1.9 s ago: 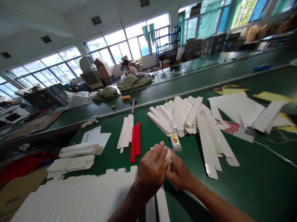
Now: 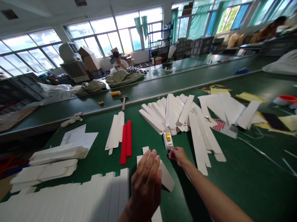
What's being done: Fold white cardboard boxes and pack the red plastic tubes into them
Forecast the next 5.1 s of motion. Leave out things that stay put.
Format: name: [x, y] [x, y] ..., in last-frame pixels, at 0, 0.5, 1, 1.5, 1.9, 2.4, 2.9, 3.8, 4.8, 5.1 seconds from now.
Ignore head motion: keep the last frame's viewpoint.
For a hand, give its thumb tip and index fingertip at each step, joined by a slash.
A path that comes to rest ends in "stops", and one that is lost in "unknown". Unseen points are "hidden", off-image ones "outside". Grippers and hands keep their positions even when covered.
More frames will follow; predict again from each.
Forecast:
white cardboard box: [165, 175] [166, 173] [164, 182] [167, 177] [166, 179] [161, 170] [162, 195] [151, 185] stops
white cardboard box: [113, 133] [113, 133] [113, 133] [113, 133] [113, 133] [113, 133] [113, 133] [104, 128] [148, 148] [170, 157]
left hand: [155, 173]/[161, 160] [159, 169]/[165, 157] [154, 166]/[157, 154] [161, 168]/[154, 150] [161, 171]/[157, 155] [163, 178]/[157, 151] [139, 178]/[132, 167] [97, 140]/[95, 142] [121, 138]/[120, 140] [125, 138]/[124, 140]
right hand: [170, 147]/[169, 149] [169, 145]/[170, 148] [169, 149]/[173, 153] [165, 165]/[168, 170] [160, 164]/[167, 163] [162, 174]/[163, 169] [152, 171]/[159, 182] [154, 161]/[158, 166] unknown

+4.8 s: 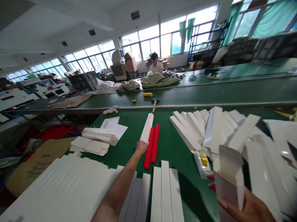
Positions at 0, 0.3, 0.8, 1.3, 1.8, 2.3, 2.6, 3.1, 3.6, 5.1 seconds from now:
white cardboard box: [185, 168] [214, 192] outside outside outside outside outside outside outside outside
bundle of red plastic tubes: [149, 149] [149, 148] [167, 121] [215, 138] [182, 156] [202, 139] [212, 134] outside outside outside
left hand: [151, 141]/[149, 142] [154, 143]/[153, 144] [183, 140]/[177, 130] outside/[262, 202] [222, 193]/[202, 168] outside/[270, 209] outside unknown

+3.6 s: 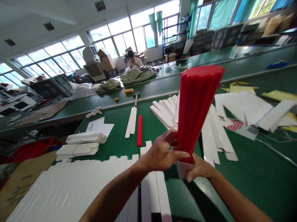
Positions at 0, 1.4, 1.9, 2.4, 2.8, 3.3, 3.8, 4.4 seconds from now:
white cardboard box: [185, 170] [188, 161] [184, 157] [184, 157] [183, 153] [186, 150] [185, 149] [186, 147]
bundle of red plastic tubes: [193, 114] [188, 155] [184, 148] [185, 152] [184, 148] hidden hidden hidden
left hand: [191, 154]/[189, 140] [197, 181]/[187, 155] [179, 142]/[180, 136] [181, 146]/[184, 136] [179, 139]/[183, 132] [181, 145]/[186, 137] [180, 150]/[186, 135] [183, 147]/[188, 136]
right hand: [190, 183]/[171, 155] [192, 177]/[181, 161] [192, 146]/[176, 143] [190, 148]/[180, 145] [188, 144]/[183, 146] [190, 139]/[184, 139] [181, 154]/[185, 138] [176, 148]/[182, 135]

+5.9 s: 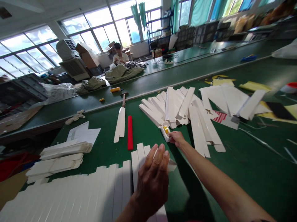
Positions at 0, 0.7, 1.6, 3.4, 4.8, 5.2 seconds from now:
white cardboard box: [170, 165] [164, 156] [174, 164] [163, 209] stops
white cardboard box: [120, 125] [120, 125] [120, 125] [120, 125] [173, 152] [177, 156]
bundle of red plastic tubes: [130, 133] [130, 133] [130, 133] [149, 138] [200, 185] [224, 183]
left hand: [160, 169]/[169, 154] [160, 160]/[165, 145] [172, 151]/[164, 134] [124, 135]/[129, 145] [164, 149]/[151, 138] unknown
right hand: [168, 131]/[168, 133] [169, 139]/[169, 142] [172, 145]/[175, 141] [148, 141]/[144, 140] [190, 192]/[180, 171] [208, 189]/[194, 164]

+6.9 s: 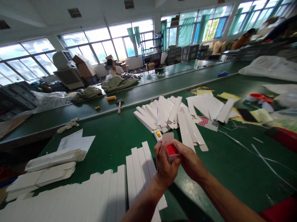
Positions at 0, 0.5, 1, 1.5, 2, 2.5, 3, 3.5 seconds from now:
white cardboard box: [171, 155] [167, 151] [166, 150] [166, 153] [163, 150] [160, 154] stops
left hand: [176, 156]/[164, 143] [163, 146]/[155, 134] [164, 148]/[162, 135] [166, 150]/[169, 140] [160, 149]/[164, 139] [156, 154]/[160, 147] [157, 165]/[162, 158] [154, 160]/[159, 154]
right hand: [177, 144]/[168, 140] [167, 142]/[168, 142] [162, 155]/[167, 136] [161, 154]/[162, 138] [160, 153]/[160, 136] [162, 162]/[155, 145] [160, 134]/[160, 136] [162, 140]/[161, 141]

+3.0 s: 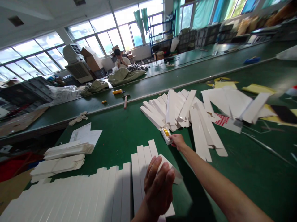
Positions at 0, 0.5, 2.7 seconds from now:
white cardboard box: [170, 171] [170, 171] [179, 171]
left hand: [166, 179]/[173, 173] [163, 172]/[170, 166] [178, 176]/[160, 150]
right hand: [169, 134]/[169, 136] [170, 139]/[170, 141] [169, 161]/[173, 148]

